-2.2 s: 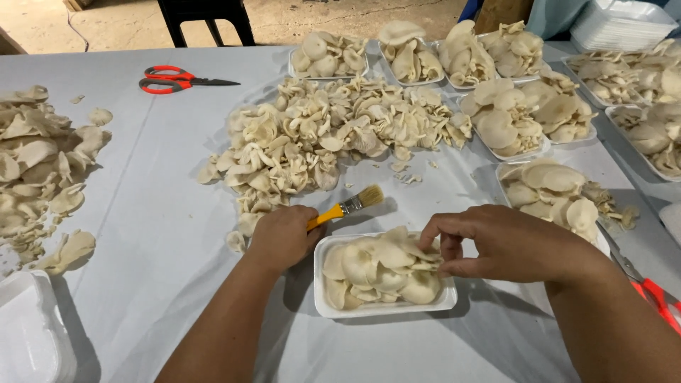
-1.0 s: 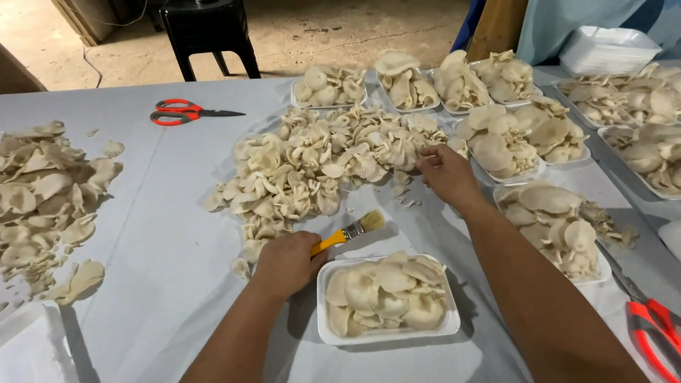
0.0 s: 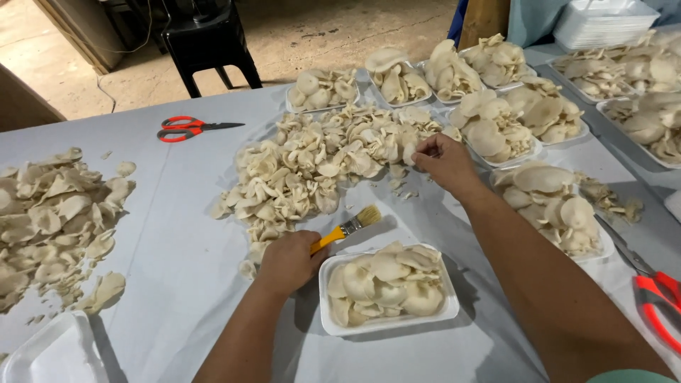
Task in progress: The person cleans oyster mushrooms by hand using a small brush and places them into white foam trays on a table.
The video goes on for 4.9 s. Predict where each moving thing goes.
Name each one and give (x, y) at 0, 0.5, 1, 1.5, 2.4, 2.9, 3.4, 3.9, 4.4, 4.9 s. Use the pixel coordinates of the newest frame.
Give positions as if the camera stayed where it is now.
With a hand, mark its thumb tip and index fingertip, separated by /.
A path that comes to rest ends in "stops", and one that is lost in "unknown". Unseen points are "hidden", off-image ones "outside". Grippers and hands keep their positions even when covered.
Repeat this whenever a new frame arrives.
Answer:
small brush with yellow handle: (344, 231) (344, 230) (344, 230) (345, 231) (345, 231) (344, 230) (342, 227) (342, 225) (334, 218) (341, 221)
small oyster mushroom: (410, 155) (408, 155) (410, 159) (404, 157) (397, 159) (392, 162) (377, 188) (372, 203) stops
right hand: (414, 157)/(418, 151) (416, 160)/(414, 146) (415, 160)/(418, 144) (411, 160)/(414, 139) (406, 162)/(403, 154) (402, 167)/(402, 158) (389, 190)/(384, 182) (377, 204)/(374, 197) (387, 195)/(383, 189) (383, 197)/(378, 192)

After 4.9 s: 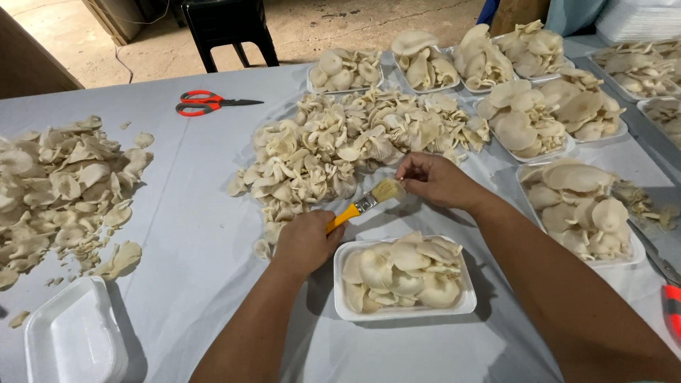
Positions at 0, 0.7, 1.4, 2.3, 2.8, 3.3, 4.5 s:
small oyster mushroom: (395, 188) (400, 180) (394, 188) (405, 175) (394, 192) (401, 178) hidden
right hand: (403, 186)/(398, 180) (409, 175)/(405, 167) (401, 185)/(399, 179) (412, 170)/(406, 158) (403, 189)/(399, 183) (407, 177)/(404, 168) (369, 300)/(376, 308)

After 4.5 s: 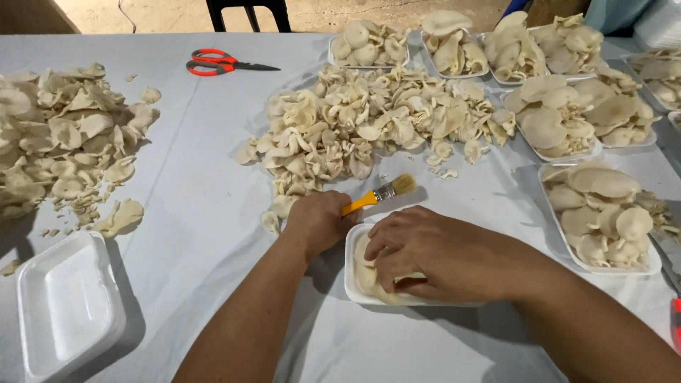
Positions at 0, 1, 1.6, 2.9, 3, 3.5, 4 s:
right hand: (388, 286)/(394, 294) (397, 282)/(399, 288) (385, 283)/(387, 273) (378, 290)/(369, 268) (380, 287)/(374, 271) (384, 288)/(369, 258) (467, 139)/(469, 129)

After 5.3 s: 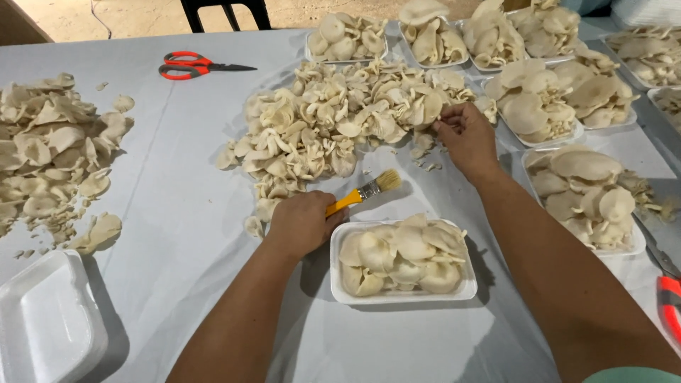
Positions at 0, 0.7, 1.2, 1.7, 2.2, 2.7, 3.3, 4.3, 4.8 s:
small brush with yellow handle: (360, 194) (359, 194) (360, 189) (358, 185) (345, 172) (351, 181) (355, 178) (355, 181) (342, 175)
fan-shaped oyster mushroom: (428, 107) (420, 107) (432, 111) (400, 168) (406, 162) (402, 162) (401, 150) (396, 162) (401, 158)
left hand: (344, 214)/(331, 212) (344, 215)/(332, 212) (345, 210)/(332, 210) (343, 206)/(332, 206) (334, 198)/(323, 206) (334, 206)/(327, 203) (341, 202)/(331, 207) (334, 205)/(327, 202) (324, 200)/(315, 199)
right hand: (437, 125)/(443, 116) (428, 123)/(432, 110) (446, 114)/(445, 106) (401, 154)/(393, 150) (411, 150)/(402, 141) (411, 151)/(404, 143) (409, 158)/(412, 143) (401, 168)/(401, 155) (413, 162)/(411, 150)

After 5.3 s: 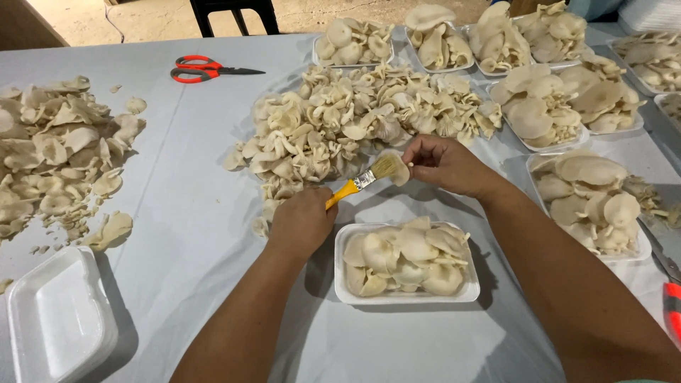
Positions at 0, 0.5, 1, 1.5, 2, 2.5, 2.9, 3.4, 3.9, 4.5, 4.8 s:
fan-shaped oyster mushroom: (394, 168) (412, 154) (396, 166) (396, 173) (402, 161) (399, 172) (404, 162) (382, 211) (385, 233) stops
right hand: (407, 174)/(405, 162) (418, 162)/(416, 145) (402, 170)/(400, 157) (404, 172)/(402, 163) (408, 165)/(407, 153) (405, 172)/(401, 161) (413, 160)/(412, 150) (399, 210)/(395, 204) (385, 238)/(395, 233) (403, 183)/(398, 179) (447, 148)/(451, 134)

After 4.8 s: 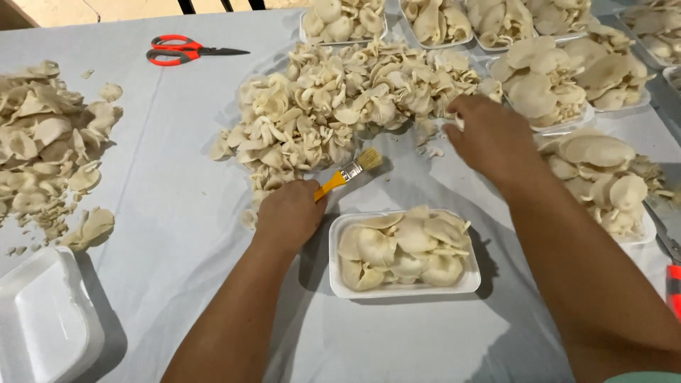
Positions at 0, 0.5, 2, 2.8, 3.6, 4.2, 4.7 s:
round-capped oyster mushroom: (347, 115) (347, 115) (347, 115) (347, 115) (355, 109) (423, 184) (422, 180)
right hand: (445, 130)/(450, 114) (451, 130)/(456, 112) (391, 132)/(376, 111) (406, 136)/(398, 122) (379, 113)/(383, 106) (440, 182)/(448, 177) (440, 179)/(437, 167)

